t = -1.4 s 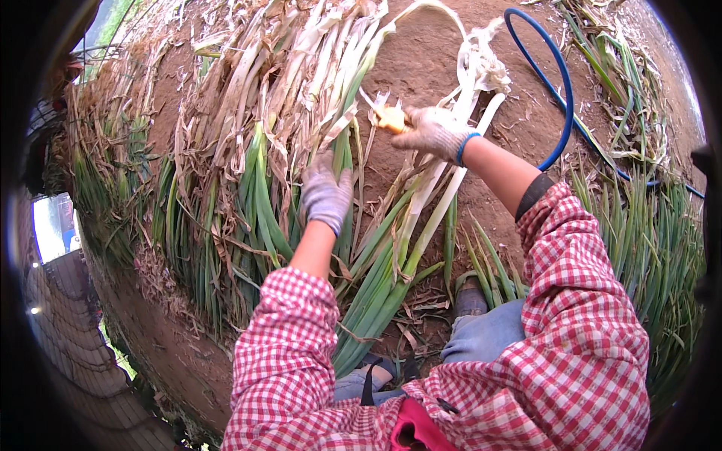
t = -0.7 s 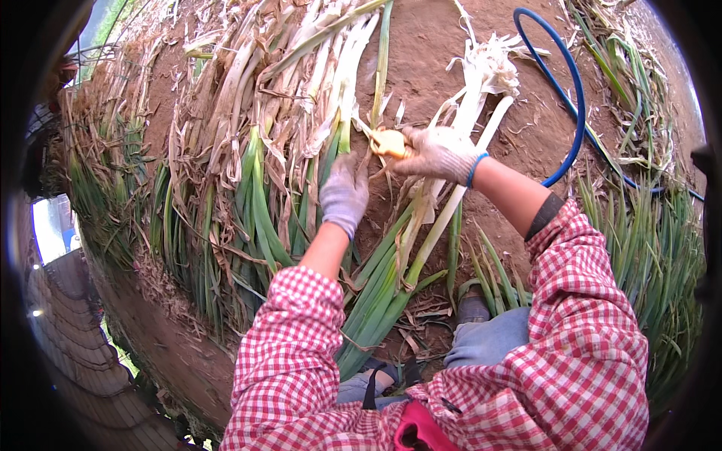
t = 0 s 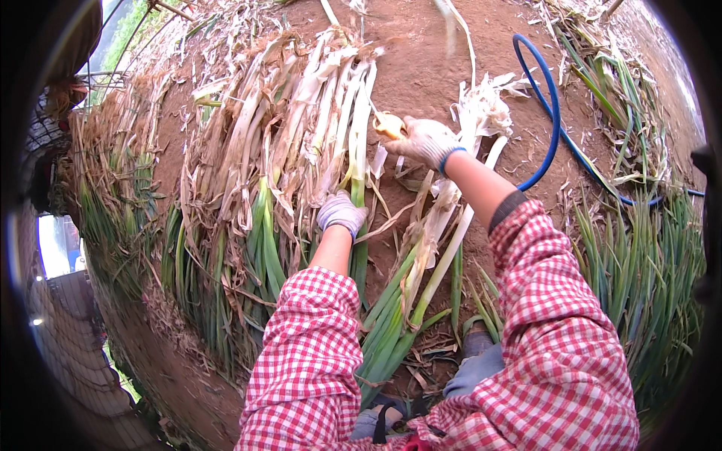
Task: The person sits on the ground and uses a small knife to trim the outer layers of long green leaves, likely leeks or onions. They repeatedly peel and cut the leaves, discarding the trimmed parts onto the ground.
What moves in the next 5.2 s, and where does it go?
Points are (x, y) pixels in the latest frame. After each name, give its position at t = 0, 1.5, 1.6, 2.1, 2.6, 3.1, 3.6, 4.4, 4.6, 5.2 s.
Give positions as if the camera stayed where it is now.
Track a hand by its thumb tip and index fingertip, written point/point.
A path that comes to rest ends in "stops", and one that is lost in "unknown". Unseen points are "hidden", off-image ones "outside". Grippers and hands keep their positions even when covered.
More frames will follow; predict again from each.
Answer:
yellow air blow gun with blue hose: (389, 126) (402, 248) (409, 270) (407, 274) (401, 204) (406, 228) (395, 149) (381, 173) (370, 131) (401, 305)
bunch of long green onions: (355, 186) (321, 239) (331, 260) (337, 272) (341, 274) (345, 265) (352, 268) (348, 268) (347, 262) (349, 260)
left hand: (364, 212)/(341, 199) (332, 283)/(308, 260) (341, 300)/(325, 274) (340, 308)/(335, 288) (342, 319)/(340, 300) (343, 322)/(344, 302) (348, 324)/(345, 303) (346, 315)/(352, 307) (348, 319)/(351, 309) (373, 320)/(343, 291)
right hand: (389, 144)/(409, 129) (413, 278)/(421, 235) (419, 303)/(426, 261) (419, 303)/(426, 269) (409, 239)/(420, 220) (413, 257)/(424, 234) (394, 182)/(411, 173) (383, 198)/(396, 178) (365, 154)/(386, 147) (411, 328)/(417, 291)

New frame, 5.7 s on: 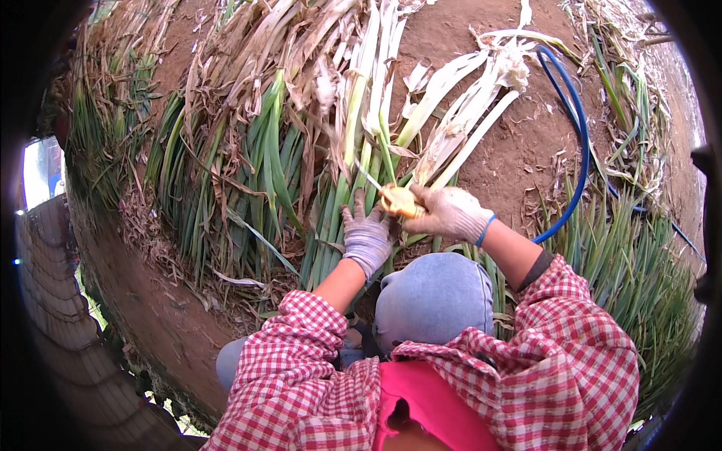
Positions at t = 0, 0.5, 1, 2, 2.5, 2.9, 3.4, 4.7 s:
yellow air blow gun with blue hose: (398, 202) (398, 86) (402, 54) (410, 89) (375, 138) (382, 105) (383, 119) (407, 69)
bunch of long green onions: (359, 152) (367, 146) (378, 141) (375, 183) stops
long green onion: hidden hidden hidden (348, 125) (334, 152) (339, 159) (334, 165) (351, 186)
left hand: (399, 227)/(397, 208) (347, 173)/(334, 163) (364, 188)/(354, 167) (352, 168)/(324, 145) (331, 176)/(320, 153) (333, 199)/(315, 174) (338, 201)/(317, 177) (339, 240)/(339, 219)
right hand: (409, 225)/(418, 189) (395, 105)/(409, 96) (401, 69)/(416, 60) (408, 117)/(414, 104) (385, 162)/(397, 152) (385, 134)/(398, 131) (394, 150)/(406, 143) (401, 95)/(414, 87)

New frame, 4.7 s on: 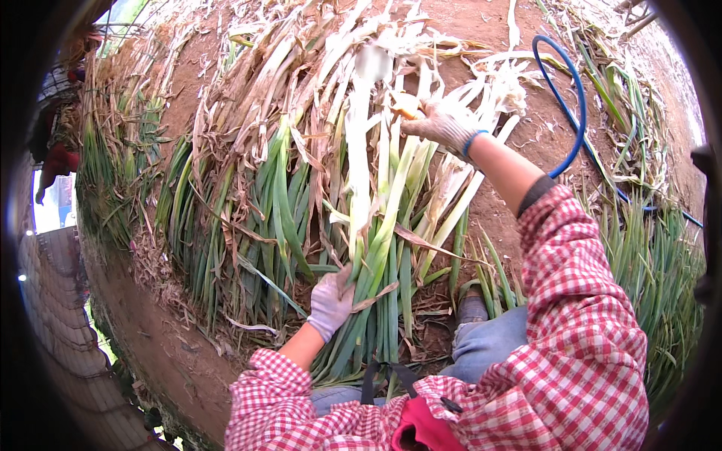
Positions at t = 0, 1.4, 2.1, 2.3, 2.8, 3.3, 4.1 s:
yellow air blow gun with blue hose: (405, 107) (391, 161) (391, 196) (398, 147) (391, 103) (377, 200) (376, 123)
bunch of long green onions: hidden (338, 155) (340, 171) (343, 180) (359, 206) (379, 231) (361, 234)
left hand: (351, 286)/(349, 266) (348, 193)/(335, 184) (343, 198)/(323, 185) (345, 206)/(328, 196) (354, 230)/(343, 220) (368, 243)/(368, 238) (316, 197)/(288, 171)
right hand: (401, 134)/(413, 125) (405, 184)/(418, 174) (409, 217)/(422, 202) (406, 170)/(416, 158) (391, 128)/(409, 118) (395, 213)/(402, 191) (376, 148)/(392, 138)

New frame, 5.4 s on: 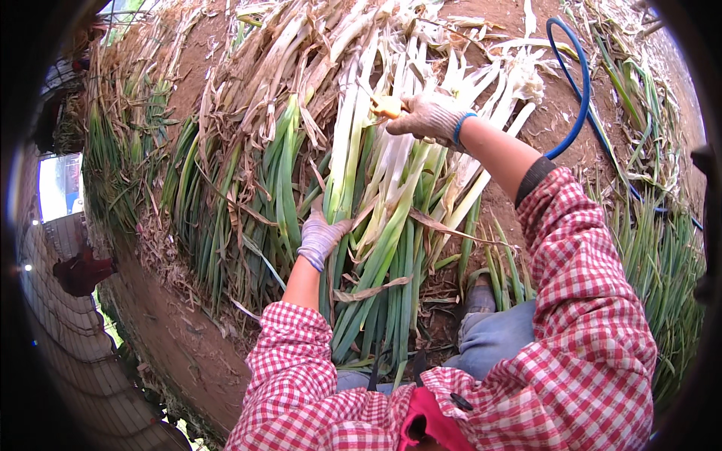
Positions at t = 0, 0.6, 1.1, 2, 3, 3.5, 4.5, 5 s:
yellow air blow gun with blue hose: (387, 107) (413, 103) (391, 221) (394, 98) (425, 151) (411, 164) (382, 200) (393, 111)
bunch of long green onions: (340, 186) (346, 201) (326, 199) (358, 219) (378, 201) (378, 201) hidden hidden
thick long green onions: hidden hidden hidden hidden (301, 112) (336, 150) (328, 159) (328, 164)
left hand: (352, 221)/(327, 194) (356, 239)/(332, 216) (333, 226)/(314, 209) (359, 265)/(346, 240) (294, 142)/(286, 130) (338, 174)/(331, 163) (313, 165)/(308, 168) (311, 170)/(309, 172)
right hand: (391, 129)/(401, 121) (412, 130)/(424, 114) (414, 244)/(415, 210) (398, 123)/(410, 110) (429, 174)/(431, 143) (417, 194)/(427, 172) (399, 223)/(404, 192) (401, 136)/(409, 125)

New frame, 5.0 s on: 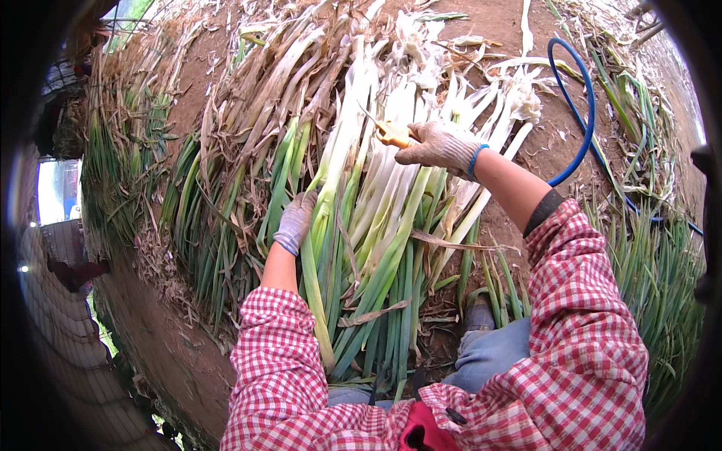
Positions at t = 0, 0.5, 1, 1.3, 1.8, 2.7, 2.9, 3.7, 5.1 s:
yellow air blow gun with blue hose: (394, 134) (381, 99) (396, 137) (412, 163) (398, 153) (384, 104) (383, 90) (424, 88) (440, 127)
thick long green onions: (328, 186) (328, 188) (367, 221) (378, 226) (374, 258) (374, 258) (374, 258) hidden hidden
bunch of long green onions: hidden (346, 195) (346, 195) (346, 195) (354, 189) (358, 185) (357, 182) (385, 220) (410, 235)
left hand: (312, 192)/(309, 193) (319, 201)/(309, 198) (371, 263)/(348, 227) (379, 259)/(364, 237) (354, 199)/(326, 182) (359, 198)/(335, 178) (359, 197)/(335, 180) (369, 246)/(352, 216) (411, 235)/(392, 206)
right hand: (401, 160)/(409, 148) (384, 120)/(399, 108) (414, 155)/(422, 122) (426, 184)/(438, 171) (407, 183)/(416, 167) (385, 129)/(406, 128) (382, 113)/(399, 111) (418, 115)/(438, 108) (439, 159)/(456, 153)

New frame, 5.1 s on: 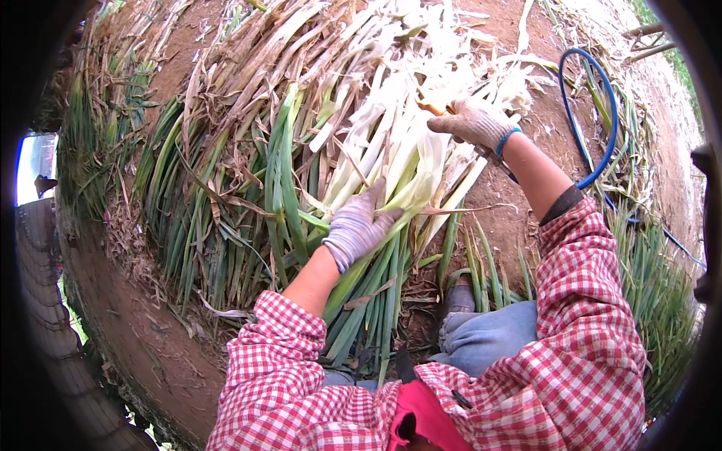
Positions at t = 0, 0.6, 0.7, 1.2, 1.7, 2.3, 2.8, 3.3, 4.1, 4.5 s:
yellow air blow gun with blue hose: (432, 106) (415, 141) (428, 109) (408, 91) (325, 127) (348, 136) (365, 85) (364, 100) (347, 213) (338, 195)
bunch of long green onions: (406, 201) (388, 202) stops
bunch of long green onions: (290, 104) (290, 104) (290, 104) (286, 100) (275, 110) (290, 125) (296, 157) (306, 217) (290, 209) (289, 208)
left hand: (395, 210)/(376, 182) (345, 182)/(323, 175) (348, 181)/(329, 173) (317, 134)/(295, 109) (279, 138)/(251, 119) (291, 149)/(274, 145) (302, 191)/(283, 184) (314, 251)/(312, 242) (298, 229)/(277, 221) (295, 231)/(271, 223)
right hand: (429, 136)/(444, 134) (424, 164)/(438, 162) (426, 138)/(440, 139) (403, 115)/(421, 120) (331, 152)/(358, 152) (355, 151)/(373, 150) (364, 106)/(385, 108) (366, 119)/(387, 112) (369, 238)/(377, 219) (355, 221)/(370, 208)

